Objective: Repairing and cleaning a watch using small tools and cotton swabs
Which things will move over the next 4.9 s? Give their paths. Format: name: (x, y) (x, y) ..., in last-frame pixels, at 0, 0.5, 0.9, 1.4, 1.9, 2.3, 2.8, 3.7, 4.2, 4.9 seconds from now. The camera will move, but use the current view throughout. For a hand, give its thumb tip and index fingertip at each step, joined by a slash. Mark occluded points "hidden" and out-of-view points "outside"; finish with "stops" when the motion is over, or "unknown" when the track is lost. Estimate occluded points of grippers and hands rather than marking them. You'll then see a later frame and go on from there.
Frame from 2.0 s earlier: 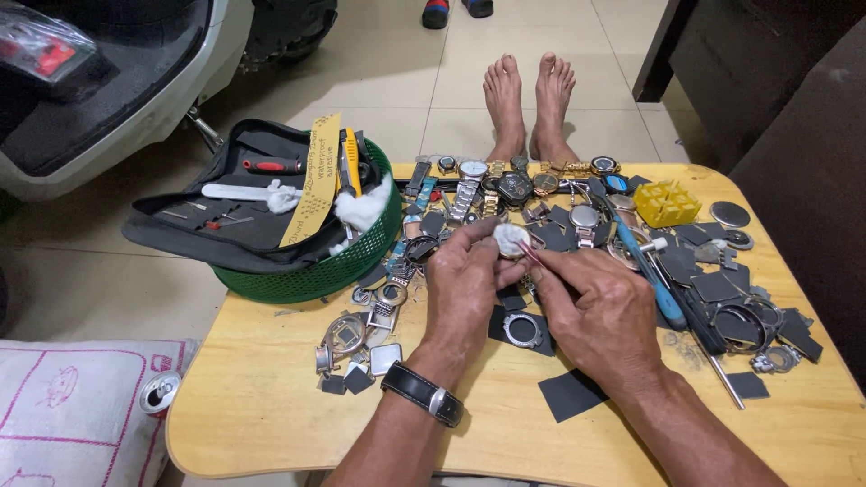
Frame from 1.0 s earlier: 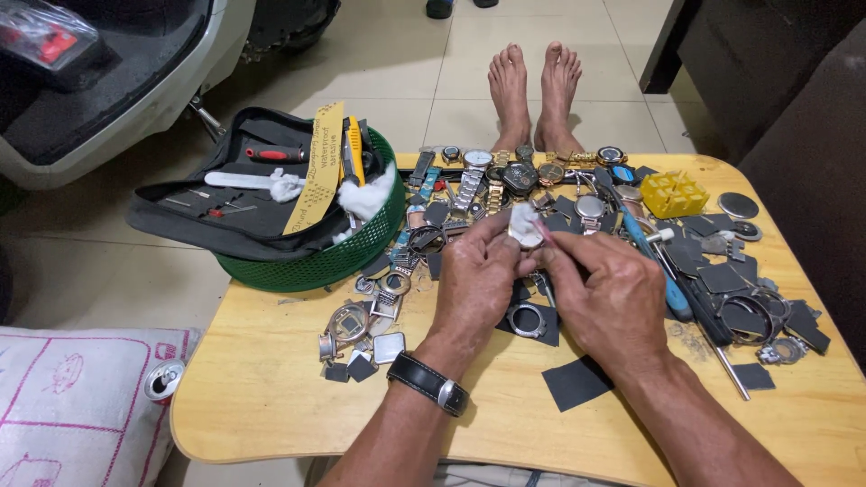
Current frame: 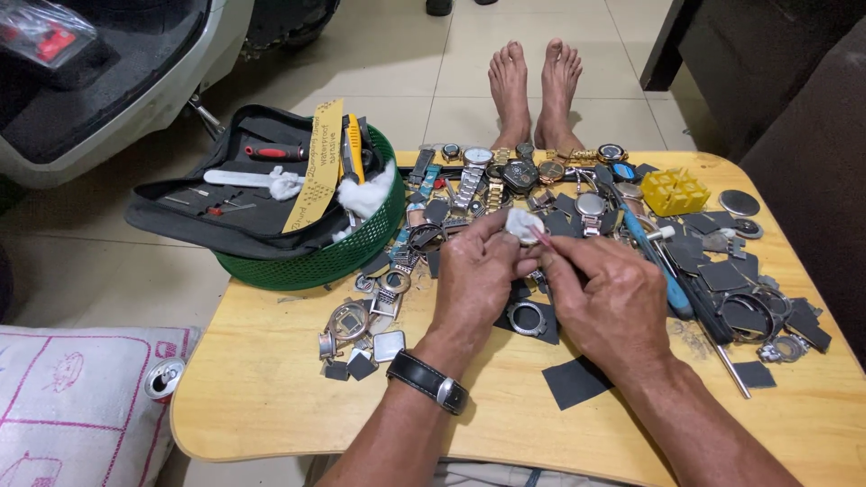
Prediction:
left hand: (506, 241)/(509, 213) (502, 238)/(502, 208) (505, 238)/(506, 206) (501, 221)/(503, 206) (503, 221)/(511, 213) (511, 240)/(503, 202) (506, 241)/(504, 211) (515, 241)/(500, 207) stops

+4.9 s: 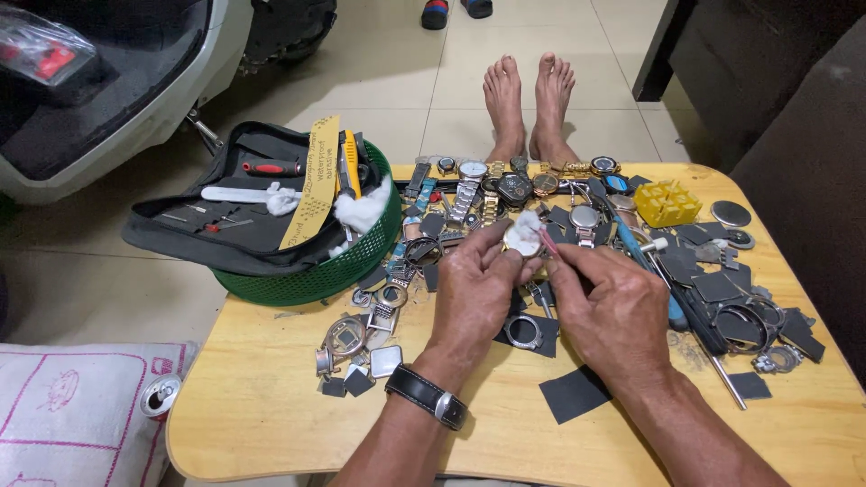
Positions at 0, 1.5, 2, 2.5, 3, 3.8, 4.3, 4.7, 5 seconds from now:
right hand: (558, 262)/(552, 253) (554, 270)/(546, 260) (550, 277)/(538, 265) (568, 267)/(559, 256) (556, 269)/(549, 261) (548, 276)/(543, 264) (557, 271)/(548, 263) (560, 267)/(554, 258) (551, 268)/(544, 258)

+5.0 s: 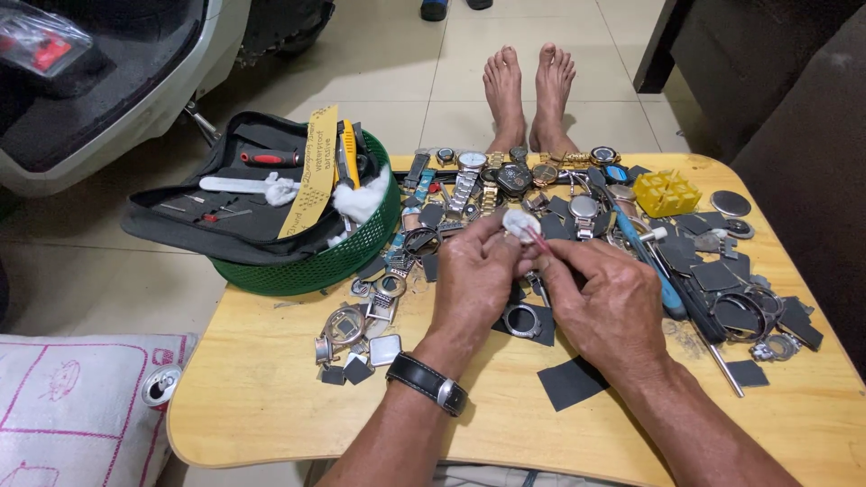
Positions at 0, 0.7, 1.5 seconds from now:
red tweezers: (540, 242) (549, 243) (557, 235)
right hand: (550, 257)/(542, 247) (564, 257)/(554, 252) (566, 256)/(561, 247)

